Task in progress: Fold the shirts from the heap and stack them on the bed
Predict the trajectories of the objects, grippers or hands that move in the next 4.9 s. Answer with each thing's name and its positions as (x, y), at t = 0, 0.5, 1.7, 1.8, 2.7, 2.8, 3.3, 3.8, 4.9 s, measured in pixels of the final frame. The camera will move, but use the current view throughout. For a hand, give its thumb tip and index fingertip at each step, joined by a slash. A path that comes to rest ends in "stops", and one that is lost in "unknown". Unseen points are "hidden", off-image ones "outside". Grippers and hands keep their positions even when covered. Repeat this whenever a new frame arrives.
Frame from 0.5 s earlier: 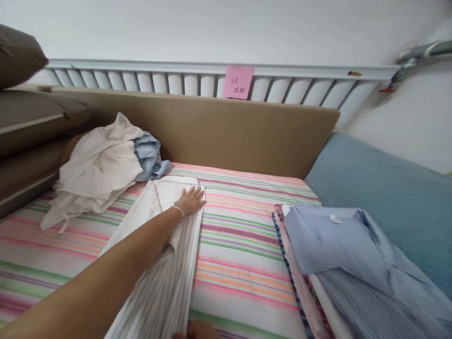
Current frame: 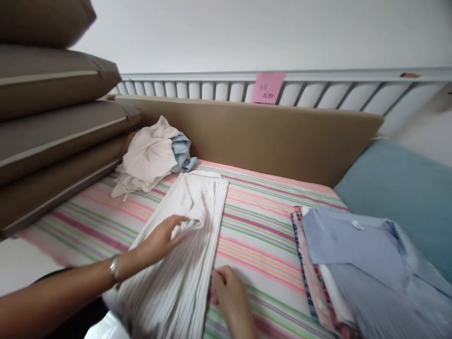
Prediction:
white pinstriped shirt: (180, 256) (167, 275) (168, 245) (175, 255) (165, 262) (158, 269) (163, 267) (178, 249) (186, 245)
left hand: (184, 233)/(187, 220) (150, 296)/(148, 276) (163, 261)/(170, 264) (166, 239)/(172, 238) (144, 264)/(155, 246) (120, 298)/(135, 268) (147, 253)/(156, 245) (198, 210)/(202, 206) (227, 205)/(227, 194)
right hand: (214, 271)/(210, 279) (188, 322)/(191, 317) (205, 212)/(206, 206) (205, 213)/(207, 206) (182, 222)/(197, 213) (174, 242)/(189, 226) (194, 281)/(199, 266) (193, 273)/(190, 256) (194, 289)/(186, 284)

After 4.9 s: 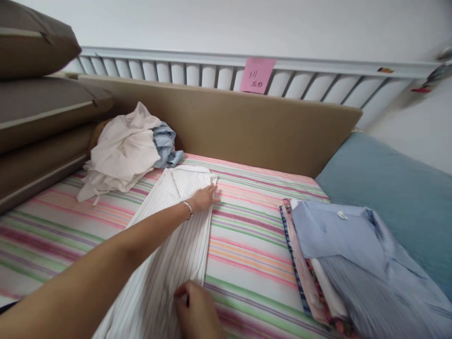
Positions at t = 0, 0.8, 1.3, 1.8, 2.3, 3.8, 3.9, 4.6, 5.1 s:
white pinstriped shirt: (173, 250) (144, 285) (137, 289) (140, 286) (137, 291) (163, 255) (165, 255) (179, 233) (129, 285)
left hand: (218, 201)/(217, 189) outside outside outside outside (165, 238)/(165, 217) (165, 240)/(166, 218) (169, 248)/(166, 223) (59, 298)/(80, 290)
right hand: (183, 300)/(174, 295) outside outside outside outside (185, 275)/(197, 250) (187, 264)/(199, 242) (199, 187)/(207, 180) outside

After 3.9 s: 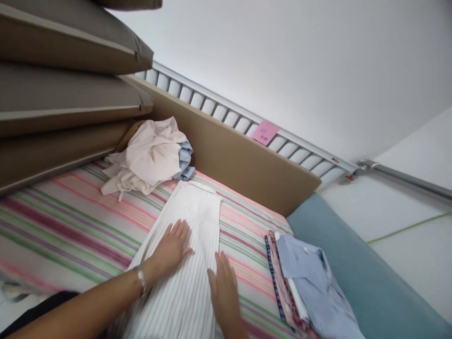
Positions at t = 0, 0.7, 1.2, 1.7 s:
white pinstriped shirt: (187, 262) (190, 244) (178, 282) (174, 280)
left hand: (189, 248)/(189, 229) (186, 257)/(183, 233) (122, 286)/(130, 282) outside
right hand: (209, 272)/(215, 255) (209, 205)/(214, 201) outside outside

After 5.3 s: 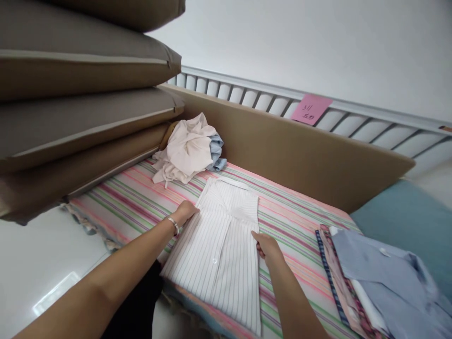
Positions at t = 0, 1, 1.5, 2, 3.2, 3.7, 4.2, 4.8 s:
white pinstriped shirt: (220, 243) (221, 243) (223, 243) (222, 242) (223, 219) (223, 217) (219, 246) (220, 260)
left hand: (198, 210)/(195, 213) (200, 208)/(198, 215) (199, 205)/(197, 212) (196, 206)/(195, 210) (234, 246)/(235, 236) (236, 257)/(236, 233) (221, 267)/(224, 257) (177, 262)/(181, 260)
right hand: (252, 230)/(257, 238) (257, 227)/(250, 233) (257, 223)/(250, 231) (255, 229)/(255, 239) (234, 185)/(235, 181) (239, 179)/(239, 181) (227, 267)/(218, 264) (226, 302)/(219, 298)

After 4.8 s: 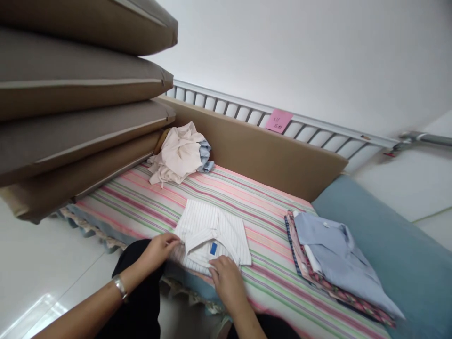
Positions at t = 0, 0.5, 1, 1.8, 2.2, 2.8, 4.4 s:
white pinstriped shirt: (212, 237) (211, 238) (209, 237) (209, 241) (209, 239) (207, 241) (258, 295)
left hand: (179, 242)/(181, 241) (181, 224)/(179, 228) (176, 233)/(176, 234) (200, 237)/(203, 223) (186, 227)/(185, 216) (187, 233)/(183, 234) (247, 268)/(244, 262)
right hand: (217, 265)/(211, 264) (246, 247)/(247, 242) (240, 257)/(241, 253) (219, 252)/(223, 239) (225, 268)/(228, 253) (226, 275)/(219, 269) (303, 325)/(295, 294)

